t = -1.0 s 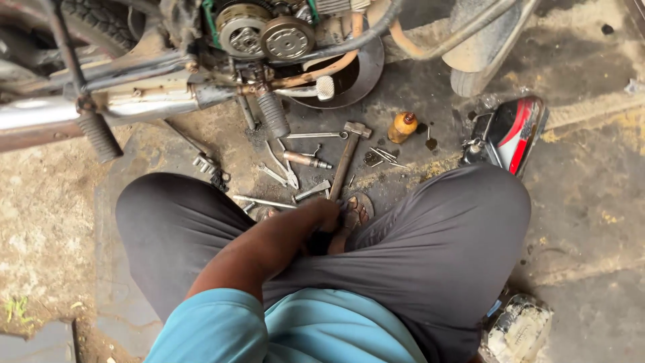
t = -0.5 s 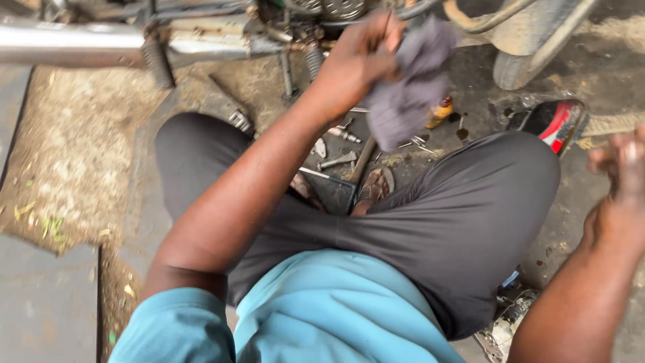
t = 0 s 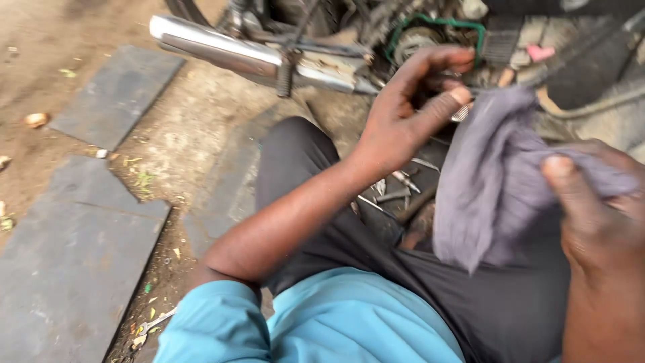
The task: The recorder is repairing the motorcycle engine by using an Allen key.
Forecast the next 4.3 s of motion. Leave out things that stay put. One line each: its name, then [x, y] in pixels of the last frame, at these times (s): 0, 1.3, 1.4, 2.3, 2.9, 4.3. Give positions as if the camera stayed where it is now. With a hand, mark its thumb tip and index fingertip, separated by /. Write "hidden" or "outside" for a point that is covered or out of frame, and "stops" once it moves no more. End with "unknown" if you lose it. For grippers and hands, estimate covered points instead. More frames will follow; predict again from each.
purple-grey cloth rag: [499, 176] [429, 176] [419, 200] [442, 190] [428, 207] [439, 202]
left hand: [466, 105]/[467, 67] [426, 138]/[431, 117] [417, 178]/[429, 145] [350, 148]/[402, 148] [313, 204]/[297, 193] [323, 235]/[315, 226]
right hand: [547, 163]/[545, 164] [447, 180]/[466, 131] [435, 184]/[455, 128] [447, 167]/[446, 152] [426, 197]/[432, 181] [442, 187]/[442, 172]

